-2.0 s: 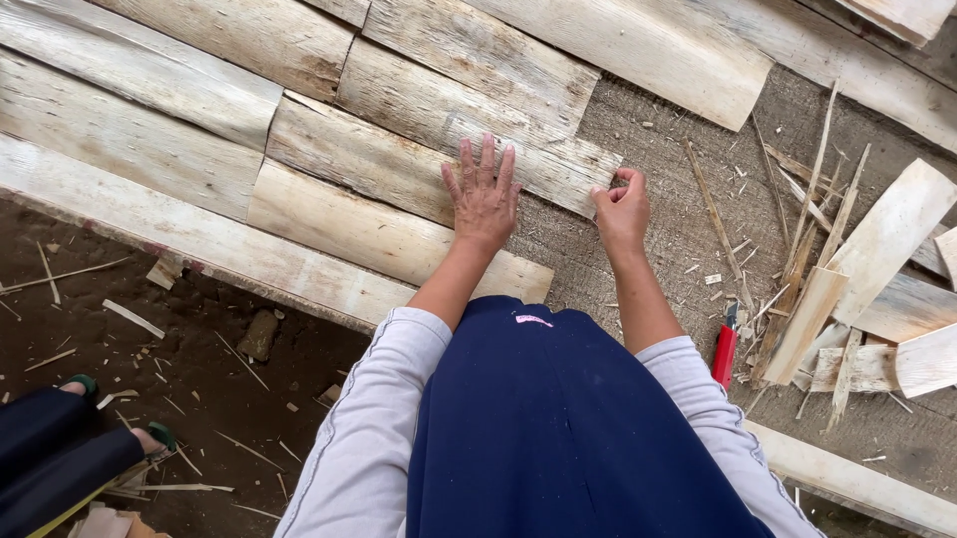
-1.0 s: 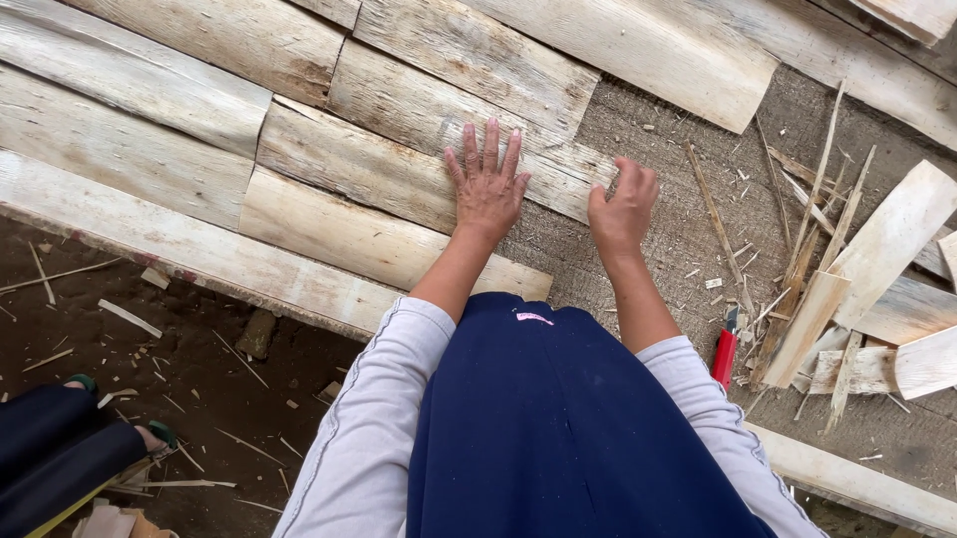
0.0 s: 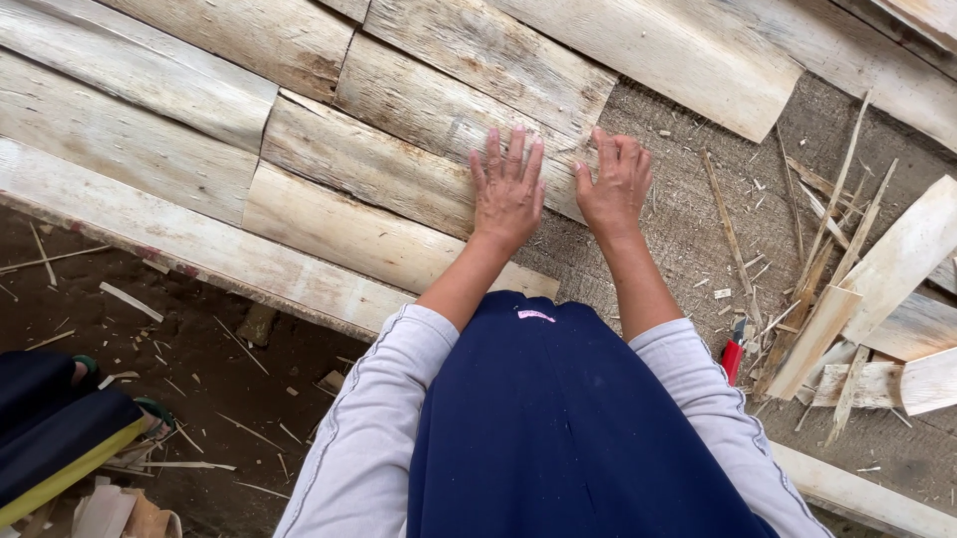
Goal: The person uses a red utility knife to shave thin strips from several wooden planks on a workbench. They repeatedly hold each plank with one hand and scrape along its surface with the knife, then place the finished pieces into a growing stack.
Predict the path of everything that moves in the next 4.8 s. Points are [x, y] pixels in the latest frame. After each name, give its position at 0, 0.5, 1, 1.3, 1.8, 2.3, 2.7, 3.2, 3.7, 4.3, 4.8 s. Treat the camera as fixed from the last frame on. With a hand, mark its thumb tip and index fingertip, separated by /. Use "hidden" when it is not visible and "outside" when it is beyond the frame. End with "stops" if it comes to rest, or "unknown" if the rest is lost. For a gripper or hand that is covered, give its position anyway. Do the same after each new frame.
left hand: [539, 183]/[539, 140] [557, 237]/[555, 193] [538, 225]/[519, 170] [539, 225]/[519, 171] [537, 227]/[519, 171] [537, 225]/[518, 171] [547, 186]/[525, 138] [537, 141]/[517, 102] [540, 141]/[520, 97] [541, 176]/[514, 130] [567, 200]/[559, 150]
right hand: [583, 166]/[596, 135] [577, 209]/[581, 188] [561, 207]/[575, 177] [558, 208]/[573, 181] [557, 211]/[572, 185] [557, 210]/[572, 186] [568, 178]/[584, 159] [583, 137]/[596, 126] [583, 136]/[597, 122] [572, 160]/[596, 137] [585, 179]/[608, 156]

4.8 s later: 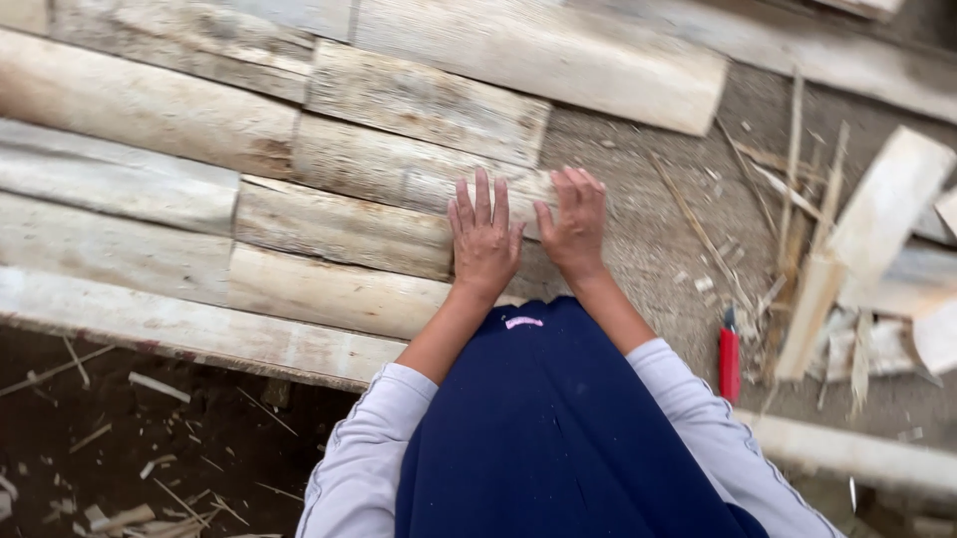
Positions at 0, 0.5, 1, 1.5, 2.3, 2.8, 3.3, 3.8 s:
red utility knife: [728, 360] [728, 360] [746, 343] [858, 301] outside [778, 331] [801, 328] [699, 256]
short narrow tan veneer piece: [809, 317] [809, 317] [809, 317] [809, 317] [816, 319] [827, 324] [809, 305] [712, 223]
cream veneer piece with a brown-stained end: [885, 209] [885, 209] [885, 209] [885, 209] outside outside stops
bunch of thin wood slivers: [800, 194] [800, 194] [800, 194] [800, 194] [800, 194] [800, 194] [800, 194] [797, 227]
left hand: [522, 224]/[501, 180] [669, 325]/[691, 298] [747, 381]/[747, 350] [819, 355]/[803, 308] [826, 334]/[819, 307] [763, 347]/[758, 312] [723, 354]/[723, 335] [678, 347]/[672, 299]
right hand: [536, 201]/[552, 175] [705, 317]/[726, 303] [757, 374]/[770, 360] [863, 318]/[881, 307] outside [786, 361]/[795, 347] [795, 354]/[811, 353] [710, 289]/[719, 282]

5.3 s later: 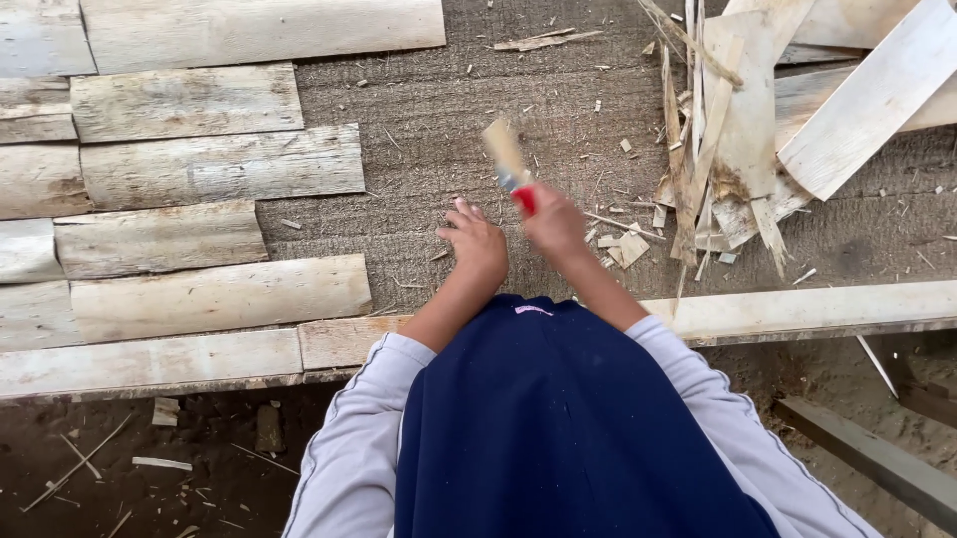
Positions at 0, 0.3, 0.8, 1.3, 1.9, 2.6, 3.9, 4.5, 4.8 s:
red utility knife: [523, 197] [642, 191] [654, 201] [658, 222] [759, 223] [869, 181] outside [764, 216] [736, 178]
long pale veneer plank with a grey-stained end: [930, 102] [930, 102] [930, 102] [930, 102] [930, 102] [930, 102] outside [632, 145] [537, 192]
short narrow tan veneer piece: [508, 155] [652, 152] [653, 164] [645, 187] [751, 186] [723, 196] stops
wide white veneer piece: [875, 97] [875, 97] [875, 97] [875, 97] [875, 97] [934, 105] [875, 81] outside outside
bunch of thin wood slivers: [691, 105] [694, 103] [704, 96] [756, 111] [767, 138] [771, 69] stops
left hand: [476, 235]/[472, 212] [507, 262]/[505, 226] [548, 252]/[552, 248] [614, 271]/[604, 263] [617, 293]/[614, 293] [725, 262]/[719, 248] [799, 206]/[809, 164] [654, 171]/[654, 164] [611, 224]/[594, 211]
right hand: [519, 205]/[520, 197] [636, 213]/[646, 202] [659, 219]/[660, 209] [669, 243]/[668, 229] [761, 245]/[771, 227] [834, 184]/[864, 186] outside [752, 215]/[767, 205] [727, 199]/[730, 188]

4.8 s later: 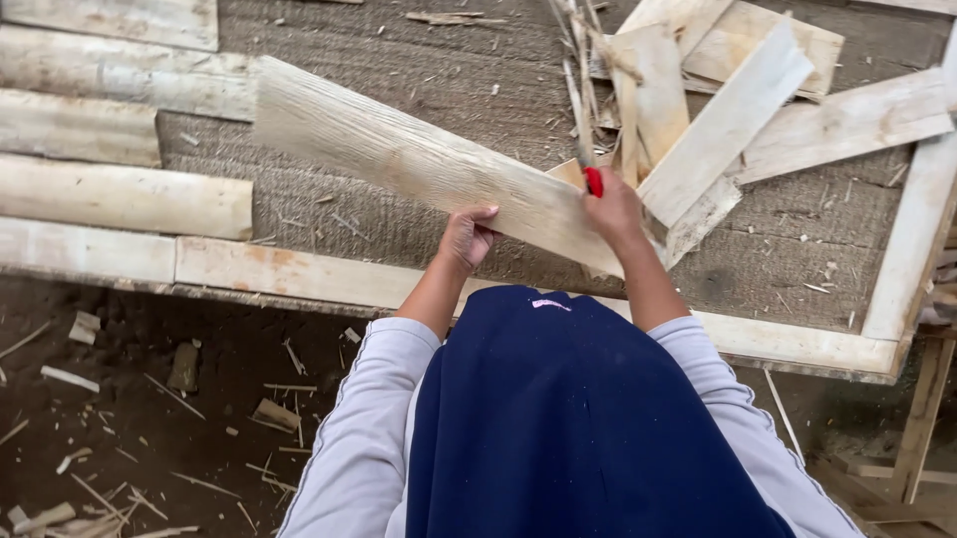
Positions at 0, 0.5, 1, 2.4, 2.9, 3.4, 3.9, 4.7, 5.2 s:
red utility knife: [594, 181] [582, 200] [564, 210] [594, 218] [636, 197] [657, 189] [628, 209] [606, 199] [583, 195]
long pale veneer plank with a grey-stained end: [441, 169] [444, 199] [441, 196] [474, 201] [475, 194] [471, 195] [472, 190] [462, 199] [464, 205]
short narrow tan veneer piece: [568, 173] [577, 174] [627, 174] [627, 174] [627, 174] [627, 174] [627, 174] [590, 183] [676, 168]
thin tapered wood strip: hidden hidden hidden [542, 155] [586, 98] [629, 101] [620, 92] stops
left hand: [495, 209]/[490, 197] [481, 241]/[473, 231] [485, 234]/[474, 231] [497, 235]/[483, 231] [503, 235]/[486, 231] [502, 233]/[486, 230] [502, 236]/[486, 232] [494, 234]/[479, 233] [496, 245]/[490, 236]
right hand: [582, 198]/[589, 190] [575, 225]/[586, 207] [557, 231]/[554, 219] [588, 224]/[602, 224] [626, 214]/[638, 208] [660, 201]/[675, 181] [615, 221]/[633, 207] [610, 216]/[610, 206] [577, 214]/[577, 202]

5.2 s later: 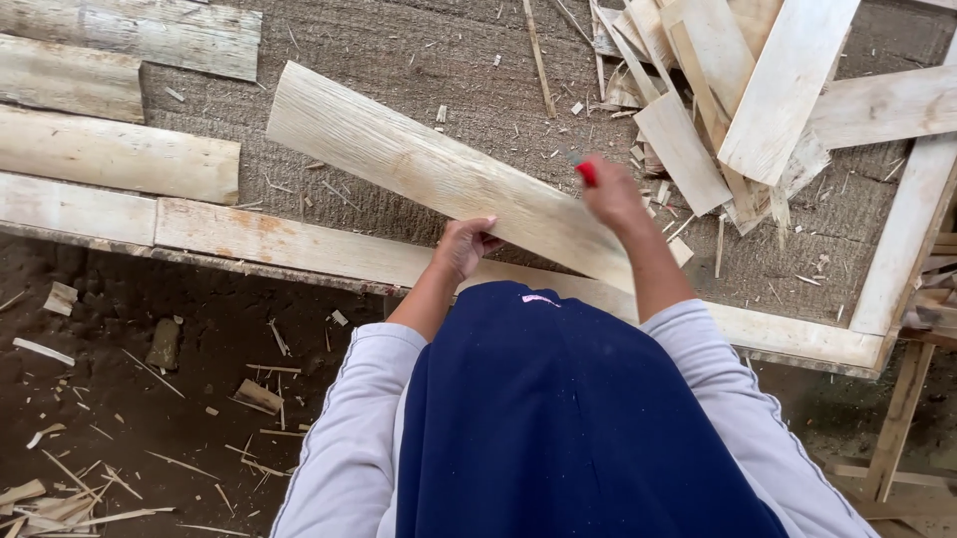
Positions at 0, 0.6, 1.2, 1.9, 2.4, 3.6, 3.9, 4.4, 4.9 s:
red utility knife: [586, 173] [515, 189] [491, 184] [497, 187] [493, 187] [518, 188] [497, 217] [498, 216] [497, 189]
long pale veneer plank with a grey-stained end: [464, 182] [427, 210] [406, 207] [408, 206] [409, 208] [412, 210] [416, 206] [418, 210] [411, 192]
left hand: [496, 222]/[489, 214] [462, 222]/[458, 227] [401, 225]/[382, 186] [403, 224]/[386, 184] [402, 226]/[383, 183] [402, 226]/[384, 180] [419, 230]/[413, 178] [423, 230]/[413, 178] [416, 208]/[415, 162]
right hand: [580, 193]/[580, 180] [502, 218]/[502, 198] [481, 211]/[482, 194] [485, 214]/[488, 197] [481, 214]/[485, 197] [516, 199]/[519, 187] [487, 230]/[502, 195] [487, 232]/[503, 196] [483, 220]/[498, 194]

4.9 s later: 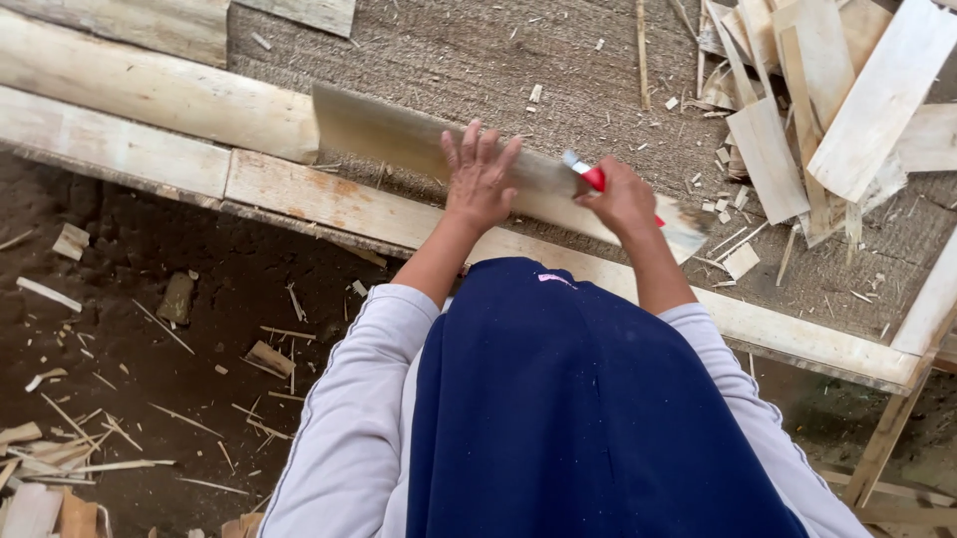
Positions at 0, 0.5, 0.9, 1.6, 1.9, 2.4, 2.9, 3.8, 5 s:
red utility knife: [595, 178] [603, 187] [603, 192] [592, 193] [622, 176] [598, 190] [586, 180] [578, 172] [564, 190]
long pale veneer plank with a grey-stained end: [505, 172] [523, 186] [525, 189] [510, 188] [529, 151] [512, 185] [492, 189] [485, 179] [493, 188]
left hand: [508, 188]/[517, 142] [509, 201]/[527, 152] [508, 194]/[538, 138] [499, 199]/[536, 141] [497, 202]/[532, 142] [491, 205]/[520, 144] [493, 190]/[486, 145] [478, 183]/[461, 138] [482, 187]/[465, 142]
right hand: [576, 208]/[594, 183] [587, 211]/[600, 190] [587, 213]/[598, 193] [574, 216]/[578, 189] [598, 199]/[607, 167] [578, 218]/[580, 186] [557, 209]/[579, 190] [553, 199]/[584, 184] [555, 206]/[565, 185]

